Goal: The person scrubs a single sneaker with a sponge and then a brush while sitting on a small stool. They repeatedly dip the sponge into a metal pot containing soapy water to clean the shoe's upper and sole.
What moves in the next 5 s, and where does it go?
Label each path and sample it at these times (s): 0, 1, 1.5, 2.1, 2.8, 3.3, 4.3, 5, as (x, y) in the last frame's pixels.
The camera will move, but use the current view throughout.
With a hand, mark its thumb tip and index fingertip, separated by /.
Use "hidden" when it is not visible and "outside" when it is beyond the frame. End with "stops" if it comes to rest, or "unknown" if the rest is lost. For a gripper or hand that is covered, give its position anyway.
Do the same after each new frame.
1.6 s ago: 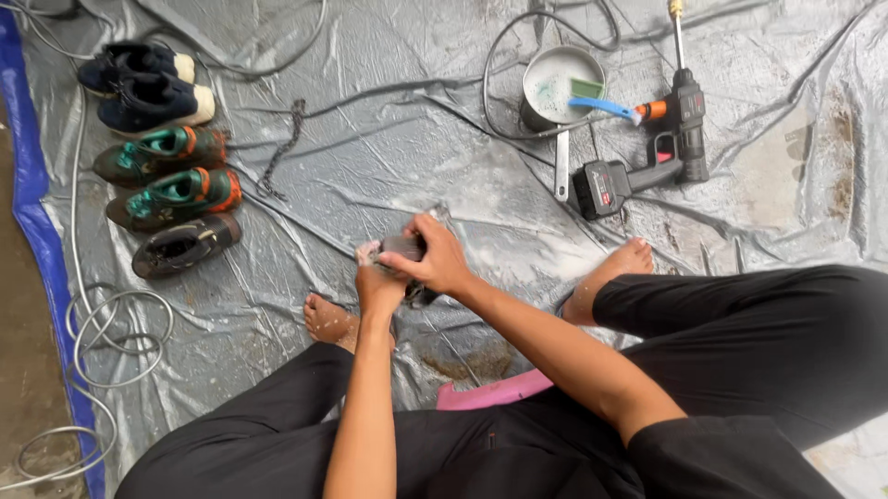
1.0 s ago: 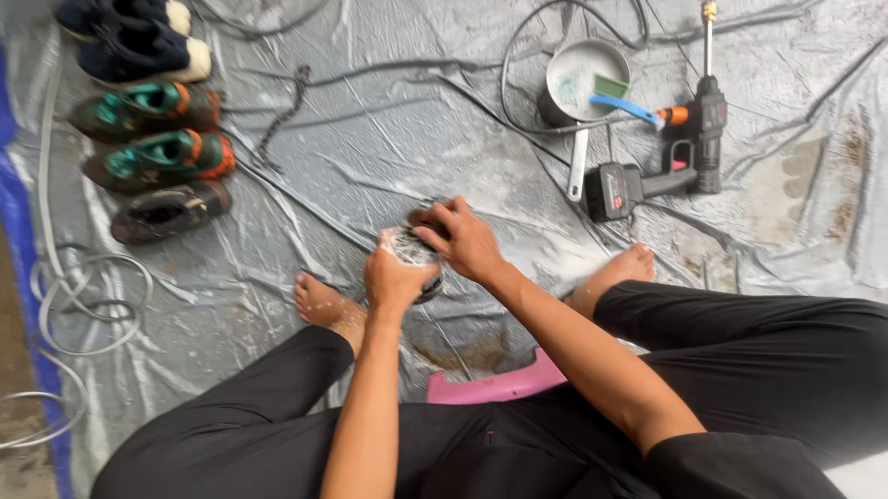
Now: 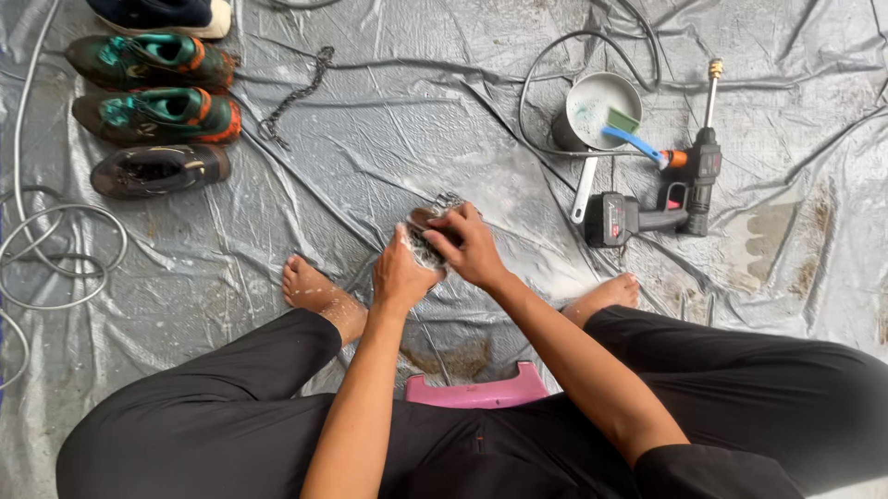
soapy dark sneaker: (429, 237) (472, 221) (463, 233) (456, 230) (451, 257) (460, 259) (453, 244) (451, 243)
brown wooden scrub brush: (431, 225) (506, 223) (617, 91) (511, 163) (462, 214) (454, 224) (467, 211) (471, 201)
left hand: (446, 274)/(414, 241) (486, 278)/(440, 236) (473, 200)/(455, 211) (437, 185)/(433, 181) (398, 200)/(410, 212) (407, 195)/(425, 200) (429, 194)/(454, 191) (417, 194)/(451, 196)
right hand: (425, 241)/(430, 228) (503, 211)/(514, 215) (603, 98)/(636, 79) (508, 159)/(513, 166) (452, 229)/(470, 209) (444, 247)/(459, 216) (456, 227)/(464, 198) (469, 214)/(467, 190)

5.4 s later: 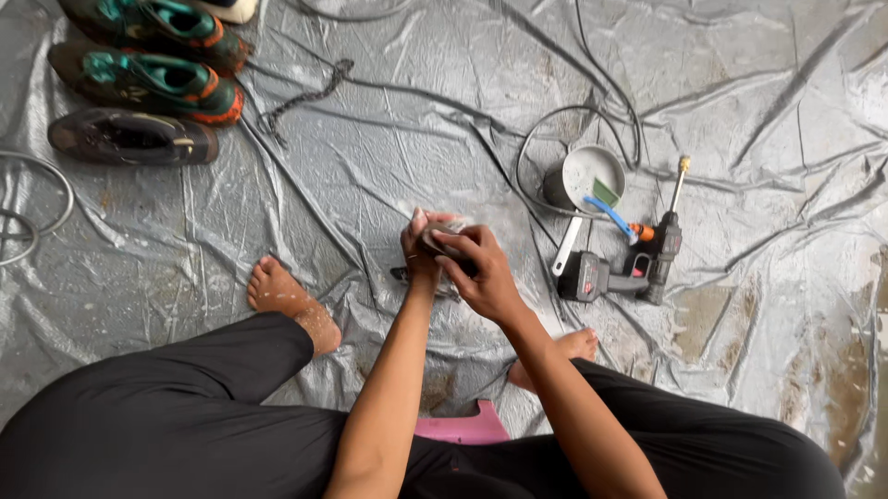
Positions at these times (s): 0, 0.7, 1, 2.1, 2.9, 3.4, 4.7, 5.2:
brown wooden scrub brush: (447, 244) (446, 234) (451, 234) (440, 246) (459, 222) (434, 239) (466, 238) (440, 250)
left hand: (421, 216)/(453, 223) (436, 223)/(440, 215) (427, 235)/(437, 220) (406, 212)/(418, 218) (405, 216)/(437, 224) (395, 214)/(401, 222) (403, 213)/(431, 214) (414, 215)/(434, 217)
right hand: (438, 266)/(436, 243) (444, 253)/(442, 229) (447, 253)/(444, 234) (434, 260)/(436, 238) (453, 238)/(454, 217) (429, 261)/(429, 245) (453, 246)/(462, 237) (431, 270)/(435, 255)

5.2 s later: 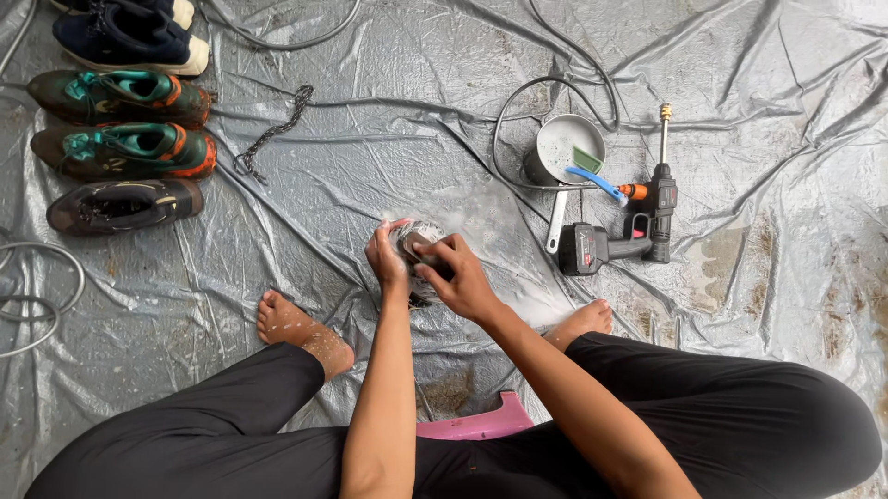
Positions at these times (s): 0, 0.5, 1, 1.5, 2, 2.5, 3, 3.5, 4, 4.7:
brown wooden scrub brush: (423, 254) (443, 235) (434, 243) (433, 251) (451, 235) (437, 255) (451, 238) (451, 249) (449, 260) (431, 259)
left hand: (390, 225)/(412, 222) (394, 228)/(417, 225) (389, 231)/(415, 228) (378, 225)/(407, 224) (411, 231)/(412, 218) (383, 227)/(397, 224) (387, 228)/(400, 220) (385, 230)/(392, 226) stops
right hand: (417, 275)/(419, 259) (437, 247)/(438, 233) (425, 255)/(426, 243) (432, 268)/(431, 253) (445, 238)/(450, 227) (428, 271)/(432, 257) (442, 247)/(447, 235) (441, 260)/(447, 248) (446, 275)/(450, 259) (426, 280)/(426, 262)

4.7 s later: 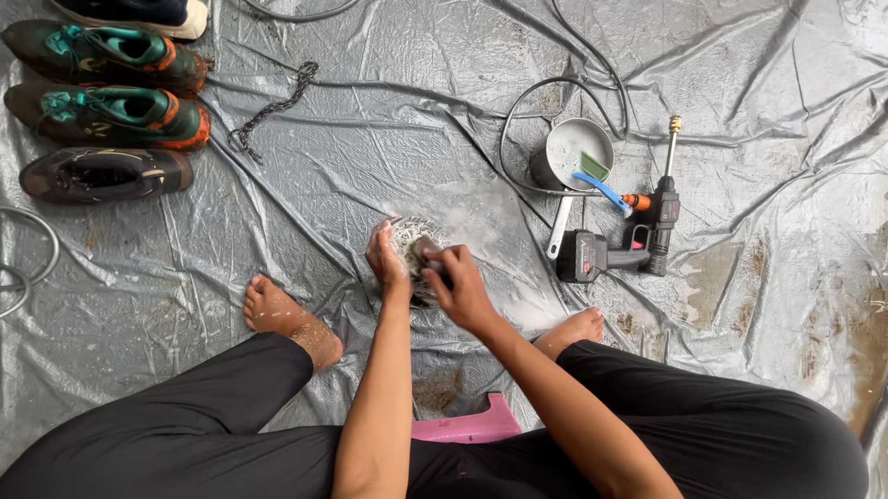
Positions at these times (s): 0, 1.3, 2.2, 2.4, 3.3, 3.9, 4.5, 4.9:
soapy dark sneaker: (412, 258) (425, 265) (432, 268) (427, 262) (430, 268) (424, 266) (430, 262) (420, 251)
brown wooden scrub brush: (430, 258) (448, 237) (446, 234) (429, 254) (440, 255) (453, 268) (443, 267) (455, 246)
left hand: (383, 224)/(396, 222) (402, 233)/(418, 231) (406, 222)/(423, 223) (393, 225)/(408, 225) (402, 227)/(415, 231) (400, 228)/(413, 228) (398, 219)/(409, 216) (405, 218)/(398, 213)
right hand: (423, 279)/(424, 260) (446, 247)/(450, 241) (438, 252)/(441, 238) (428, 277)/(427, 263) (437, 279)/(438, 262) (447, 288)/(450, 271) (439, 291)/(439, 275) (446, 260)/(451, 243)

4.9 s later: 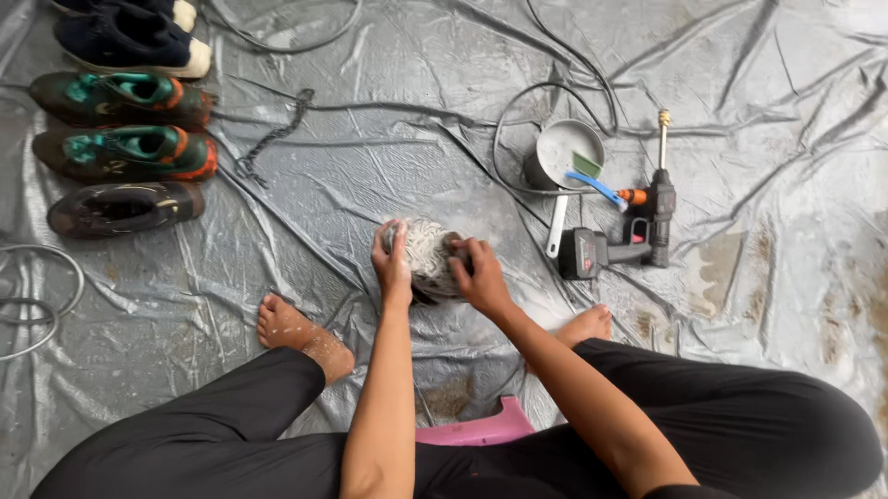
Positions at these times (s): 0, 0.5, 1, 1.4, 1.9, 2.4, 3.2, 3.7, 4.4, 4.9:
soapy dark sneaker: (423, 258) (419, 259) (421, 259) (431, 259) (434, 260) (429, 262) (431, 260) (438, 262) (431, 264) (442, 270)
brown wooden scrub brush: (457, 251) (447, 274) (459, 247) (428, 265) (467, 241) (443, 250) (445, 257) (460, 243) (438, 255) (448, 234)
left hand: (406, 227)/(400, 223) (391, 227)/(389, 230) (392, 221)/(393, 225) (380, 224)/(392, 226) (393, 229)/(404, 226) (394, 228)/(410, 226) (394, 225)/(411, 223) (400, 226)/(418, 223) (389, 239)/(414, 233) (403, 235)/(425, 232)
right hand: (449, 265)/(452, 248) (441, 295)/(444, 280) (447, 256)/(455, 241) (424, 288)/(425, 271) (463, 244)/(468, 235) (436, 268)/(437, 252) (439, 274)/(444, 256) (453, 253)/(460, 240) (435, 277)/(436, 262) (443, 248)/(451, 238)

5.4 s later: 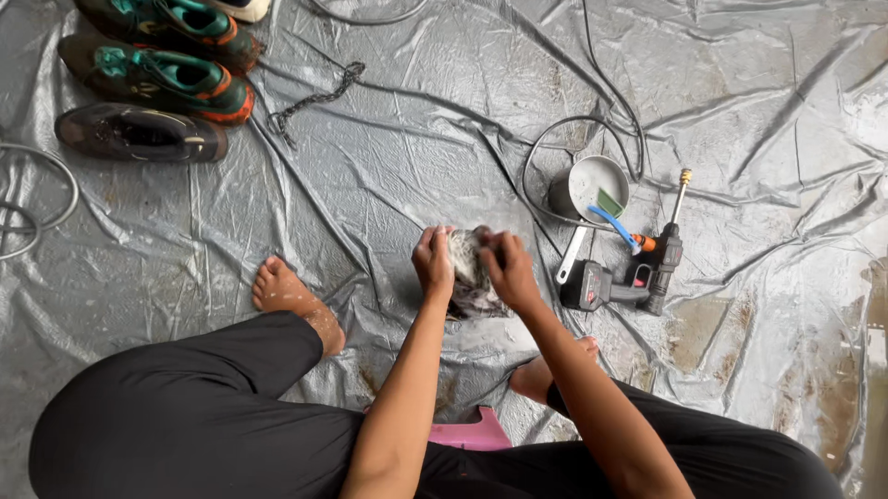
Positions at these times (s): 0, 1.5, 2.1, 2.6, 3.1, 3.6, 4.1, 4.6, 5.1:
soapy dark sneaker: (469, 270) (462, 246) (453, 243) (457, 249) (449, 240) (457, 249) (466, 257) stops
brown wooden scrub brush: (488, 245) (486, 271) (474, 282) (504, 260) (499, 272) (500, 259) (499, 265) (478, 269) (501, 248)
left hand: (441, 230)/(454, 233) (460, 245)/(479, 261) (442, 251)/(473, 257) (437, 258)/(473, 250) (419, 245)/(451, 239) (442, 256)/(478, 246) (457, 260)/(490, 256) (448, 258)/(486, 250) (446, 260)/(483, 254)
right hand: (480, 255)/(489, 249) (475, 283)/(486, 272) (464, 301)/(471, 286) (495, 268)/(504, 257) (490, 287)/(500, 275) (490, 266)/(503, 255) (488, 272)/(500, 268) (471, 283)/(479, 270) (489, 254)/(499, 242)

